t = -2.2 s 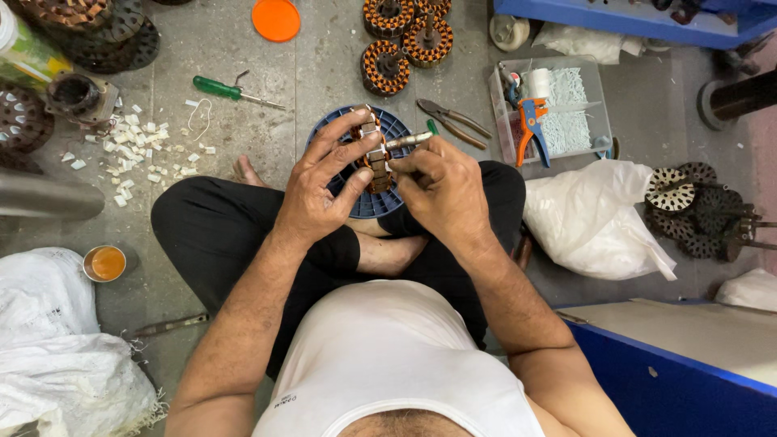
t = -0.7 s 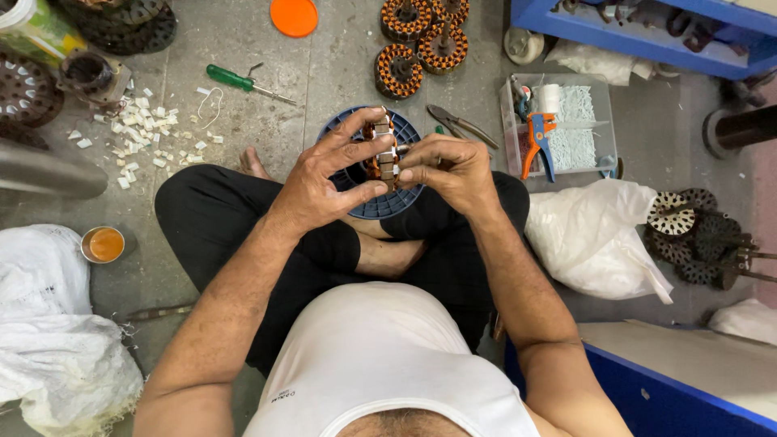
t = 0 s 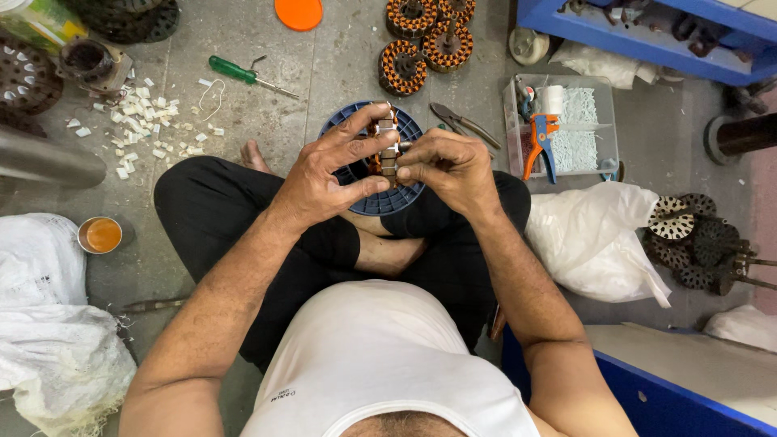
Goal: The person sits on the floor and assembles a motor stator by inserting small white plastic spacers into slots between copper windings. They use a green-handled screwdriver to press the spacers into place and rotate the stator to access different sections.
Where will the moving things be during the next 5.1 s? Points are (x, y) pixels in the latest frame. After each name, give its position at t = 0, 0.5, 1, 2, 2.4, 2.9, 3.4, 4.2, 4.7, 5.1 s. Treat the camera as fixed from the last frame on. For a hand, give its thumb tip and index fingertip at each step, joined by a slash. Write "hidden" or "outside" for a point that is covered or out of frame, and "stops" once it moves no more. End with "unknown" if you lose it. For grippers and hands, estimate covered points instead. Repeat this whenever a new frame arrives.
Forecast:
copper-wound motor stator with shaft: (385, 148) (386, 147) (388, 159) (416, 141) (418, 144) (418, 143) (419, 145) (412, 150) stops
green-handled screwdriver: (442, 126) (442, 126) (442, 126) (530, 138) (522, 132) (519, 137) (514, 141) (513, 154) (503, 167) (499, 173)
left hand: (388, 193)/(394, 137) (386, 192)/(394, 134) (395, 198)/(406, 144) (433, 170)/(437, 136) (433, 171)/(436, 136) (433, 169)/(435, 138) (433, 166)/(433, 142) (435, 178)/(436, 140) (416, 169)/(433, 141) (417, 170)/(432, 141)
right hand: (401, 173)/(403, 159) (400, 169)/(400, 160) (456, 150)/(458, 142) (487, 150)/(514, 136) (472, 147)/(502, 133) (464, 150)/(501, 136) (456, 151)/(492, 139) (450, 164)/(489, 151) (444, 172)/(484, 160) (441, 175)/(479, 166)

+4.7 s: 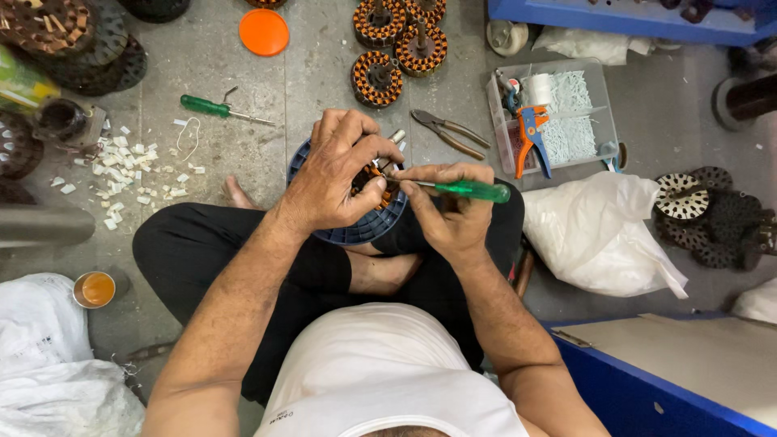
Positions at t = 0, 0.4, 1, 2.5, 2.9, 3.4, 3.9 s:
green-handled screwdriver: (452, 188) (450, 196) (457, 174) (451, 147) (448, 133) (444, 127) (443, 146)
left hand: (379, 189)/(393, 158) (380, 189)/(391, 159) (381, 198)/(390, 160) (391, 204)/(390, 158) stops
right hand: (410, 188)/(446, 173) (406, 192)/(441, 180) (414, 180)/(450, 162) (406, 167)/(435, 142) (410, 160)/(440, 121) (406, 159)/(440, 117) (398, 168)/(426, 143)

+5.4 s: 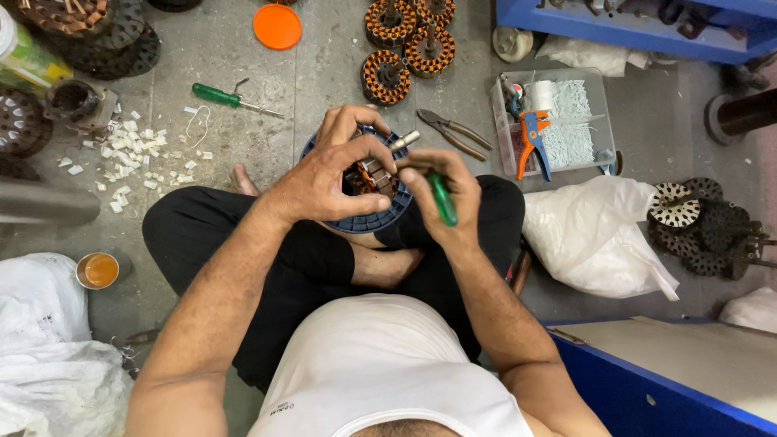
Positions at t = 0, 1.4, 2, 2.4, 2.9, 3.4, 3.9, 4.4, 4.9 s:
green-handled screwdriver: (438, 192) (425, 175) (419, 171) (426, 183) (433, 207) (440, 215) (442, 223) (439, 238) (498, 196)
left hand: (383, 208)/(386, 169) (378, 223)/(376, 119) (370, 218)/(359, 113) (357, 196)/(362, 113) (351, 192)/(368, 130) (375, 220)/(365, 122) (394, 212)/(368, 127) (392, 207)/(365, 127) (400, 206)/(352, 126)
right hand: (406, 172)/(413, 159) (385, 191)/(394, 181) (382, 183)/(389, 173) (386, 187)/(393, 179) (399, 197)/(401, 186) (407, 209)/(412, 193) (407, 207)/(428, 203) (403, 213)/(421, 210) (462, 191)/(488, 172)

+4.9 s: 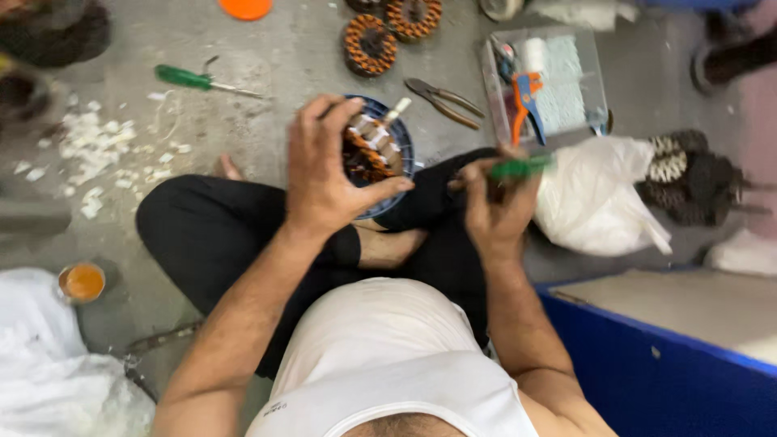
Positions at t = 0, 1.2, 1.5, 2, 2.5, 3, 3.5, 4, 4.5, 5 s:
copper-wound motor stator with shaft: (371, 148) (383, 146) (389, 148) (399, 148) (392, 145) (395, 144) (391, 141) (390, 139) (388, 145) (386, 147)
green-handled screwdriver: (507, 169) (528, 224) (532, 234) (444, 168) hidden hidden hidden hidden hidden hidden
left hand: (407, 186)/(353, 104) (387, 163)/(376, 129) (408, 164)/(395, 132) (419, 160)/(413, 126) (413, 156)/(408, 124) (412, 145)/(408, 118) (410, 142)/(399, 116) (409, 143)/(399, 117) (417, 158)/(404, 125) (415, 159)/(404, 126)
right hand: (469, 166)/(497, 144) (505, 260)/(503, 252) (534, 220)/(537, 209) (432, 172)/(434, 146) (436, 171)/(425, 147) (441, 167)/(426, 136) (436, 163)/(422, 129) (428, 161)/(418, 130) (432, 165)/(422, 141) (430, 165)/(420, 141)

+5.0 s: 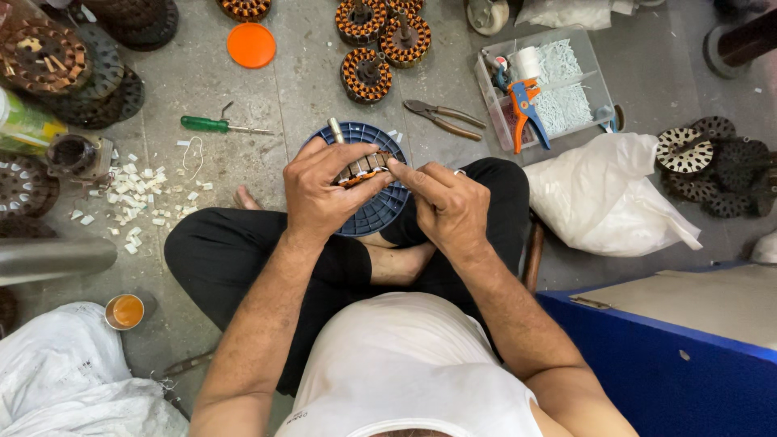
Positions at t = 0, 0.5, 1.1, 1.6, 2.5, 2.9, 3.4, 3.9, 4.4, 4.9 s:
copper-wound motor stator with shaft: (359, 169) (358, 170) (364, 188) (352, 198) (341, 191) (338, 188) (331, 197) stops
green-handled screwdriver: hidden hidden (417, 192) (421, 216) (424, 215) (429, 212) (432, 224) (411, 227) (437, 238) (422, 225)
left hand: (390, 177)/(373, 147) (389, 176)/(370, 147) (389, 210)/(376, 159) (375, 223)/(325, 164) (368, 233)/(322, 141) (364, 232)/(329, 146) (339, 228)/(318, 152) (325, 233)/(314, 150) (327, 228)/(313, 149) (327, 221)/(312, 151)
right hand: (409, 180)/(392, 159) (404, 180)/(391, 160) (403, 197)/(399, 177) (388, 218)/(390, 199) (396, 219)/(399, 203) (424, 223)/(419, 184) (423, 220)/(414, 201) (420, 230)/(407, 203) (425, 242)/(419, 205) (395, 228)/(393, 213)

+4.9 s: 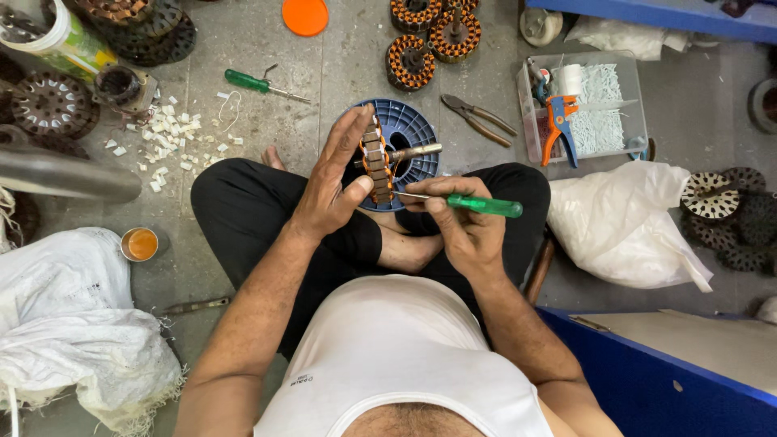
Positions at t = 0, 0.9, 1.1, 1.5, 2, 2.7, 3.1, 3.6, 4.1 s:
copper-wound motor stator with shaft: (376, 159) (383, 154) (383, 159) (395, 165) (386, 191) (387, 169) (385, 172) (380, 173) (398, 164)
green-handled screwdriver: (461, 202) (465, 196) (475, 174) (477, 154) (488, 144) (436, 141) (445, 153) (439, 160) (492, 185)
blue plastic spool: (384, 155) (384, 155) (384, 155) (384, 155) (384, 155) (382, 171) (379, 172) (377, 174) (392, 170)
left hand: (368, 182)/(366, 110) (380, 169)/(360, 129) (382, 184)/(356, 154) (384, 205)/(369, 144) (373, 250)/(409, 144) (407, 217)/(381, 120) (403, 224)/(378, 128) (401, 216)/(372, 120) (415, 221)/(395, 114)
right hand: (434, 199)/(435, 185) (433, 179)/(443, 173) (440, 162)/(451, 153) (441, 151)/(454, 139) (452, 152)/(464, 137) (426, 145)/(424, 127) (432, 168)/(435, 154) (431, 167)/(433, 147) (459, 185)/(473, 160)

